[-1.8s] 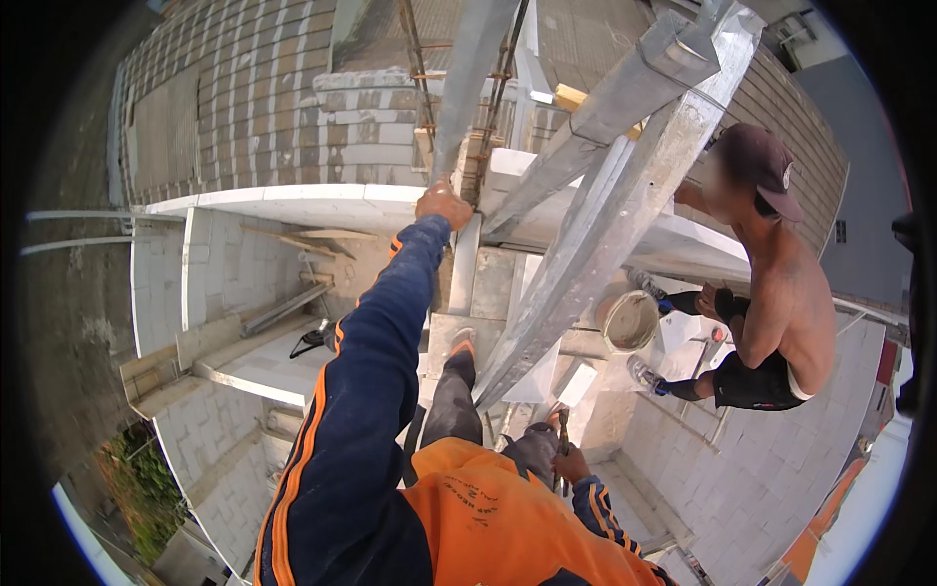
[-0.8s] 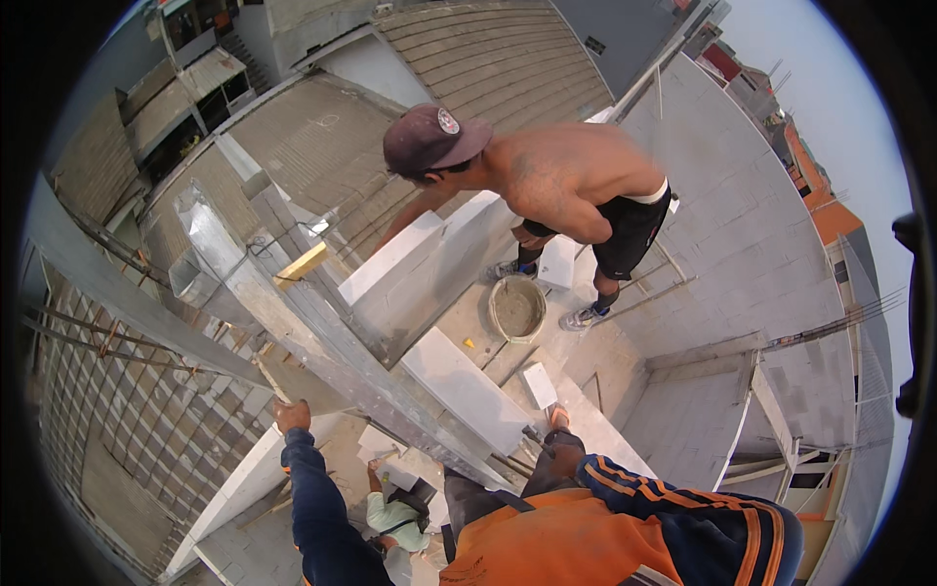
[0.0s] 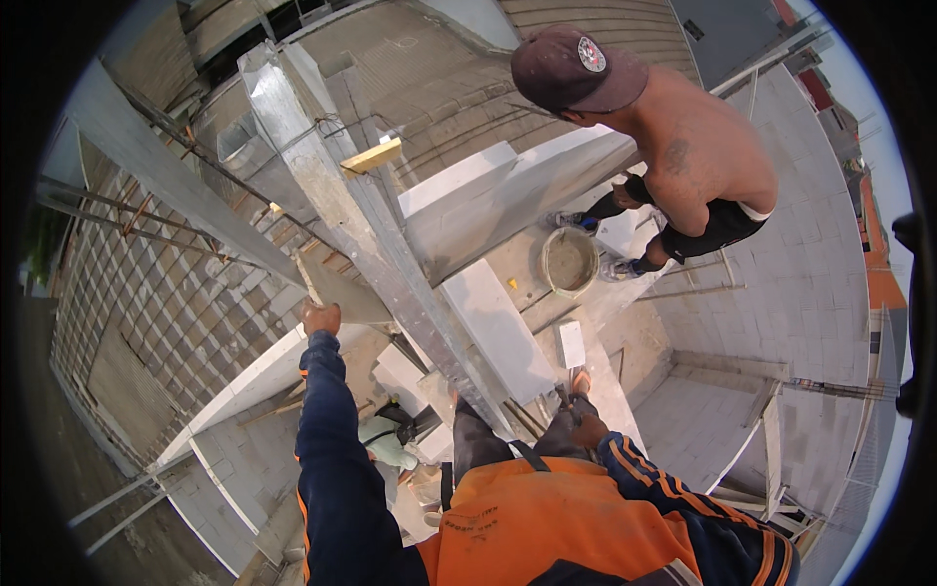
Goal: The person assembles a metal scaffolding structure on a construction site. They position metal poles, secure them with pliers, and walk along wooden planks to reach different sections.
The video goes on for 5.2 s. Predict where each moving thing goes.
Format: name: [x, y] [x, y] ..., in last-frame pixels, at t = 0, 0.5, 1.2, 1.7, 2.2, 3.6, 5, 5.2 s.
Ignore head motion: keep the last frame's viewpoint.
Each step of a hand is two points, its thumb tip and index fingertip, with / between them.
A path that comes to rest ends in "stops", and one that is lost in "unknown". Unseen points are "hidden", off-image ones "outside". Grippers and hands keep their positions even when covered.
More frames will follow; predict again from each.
dark metal hammer: [565, 404] [568, 405] [569, 403] [583, 403] [586, 392] [581, 383] stops
left hand: [332, 305]/[311, 298] [333, 306]/[309, 295] [333, 306]/[311, 298] [331, 313]/[319, 314] [404, 422]/[398, 433] [275, 443]/[293, 438] [278, 460]/[301, 448] [282, 456]/[303, 446]
right hand: [571, 431]/[577, 425] [571, 428]/[577, 421] [575, 425]/[579, 422] [585, 421]/[587, 416] [588, 410]/[588, 406] [586, 400]/[587, 397] stops

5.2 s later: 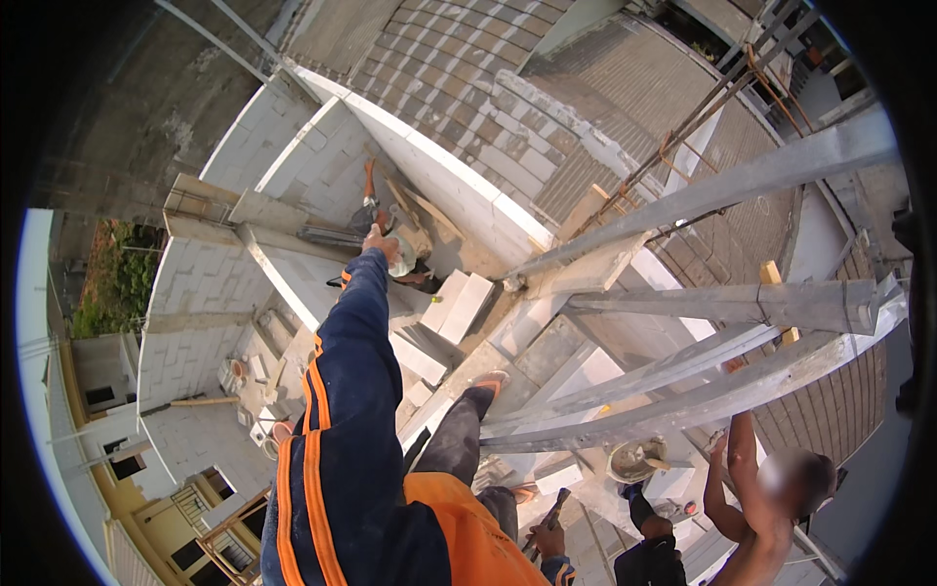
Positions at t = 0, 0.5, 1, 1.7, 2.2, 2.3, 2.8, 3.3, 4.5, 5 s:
long wooden batten: hidden hidden [458, 268] [458, 268] [458, 268] [458, 268] [458, 268] [417, 241] [553, 99] [628, 184]
left hand: [379, 220]/[395, 240] [393, 242]/[402, 254] [397, 262]/[395, 262] [433, 311]/[442, 274] [397, 342]/[369, 306] [405, 346]/[370, 326] [432, 363]/[400, 343] [349, 270]/[329, 284] [630, 121]/[598, 103] [656, 219]/[644, 173]

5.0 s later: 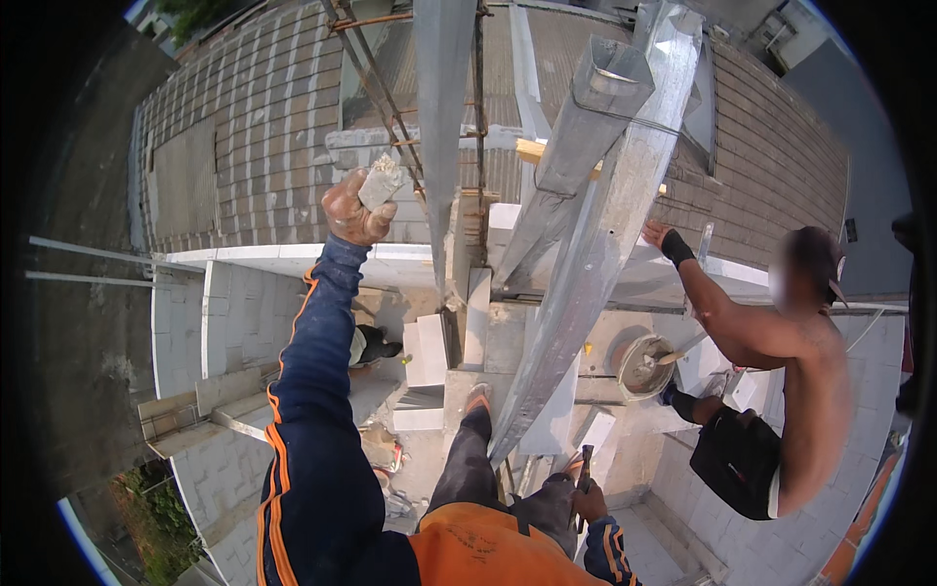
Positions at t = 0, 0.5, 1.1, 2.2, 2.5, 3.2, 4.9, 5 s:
long wooden batten: [375, 193] [406, 228] [433, 220] [447, 219] [444, 213] [447, 212] [455, 222] [452, 223]
left hand: [398, 206]/[377, 174] [480, 230]/[442, 210] [502, 220]/[462, 200] [522, 221]/[493, 193] [521, 216]/[494, 183] [508, 208]/[495, 186] [538, 226]/[525, 199] [538, 225]/[524, 198]

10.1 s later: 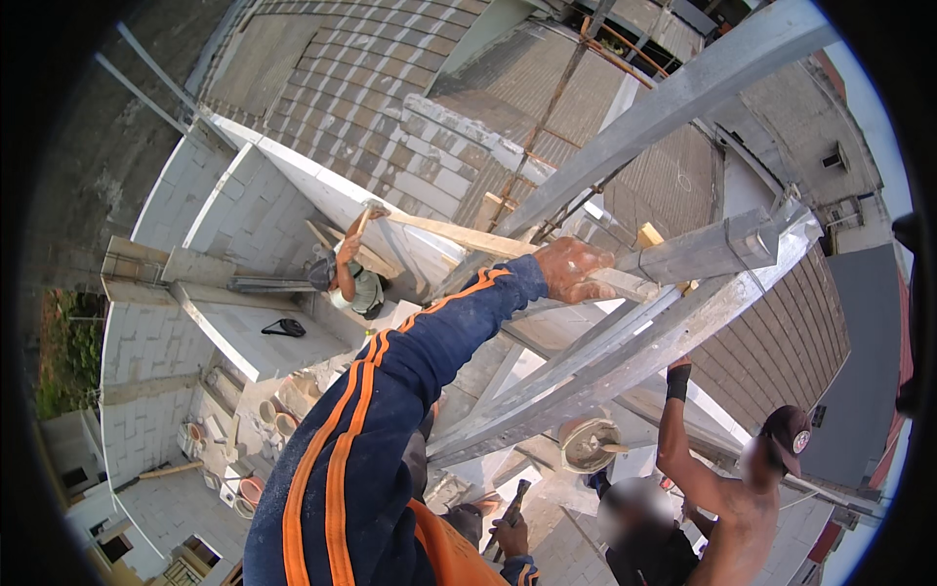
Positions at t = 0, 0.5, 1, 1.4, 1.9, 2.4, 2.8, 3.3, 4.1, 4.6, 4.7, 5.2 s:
left hand: [613, 298]/[603, 273] [609, 298]/[602, 270] [606, 296]/[614, 241] [605, 301]/[616, 249] stops

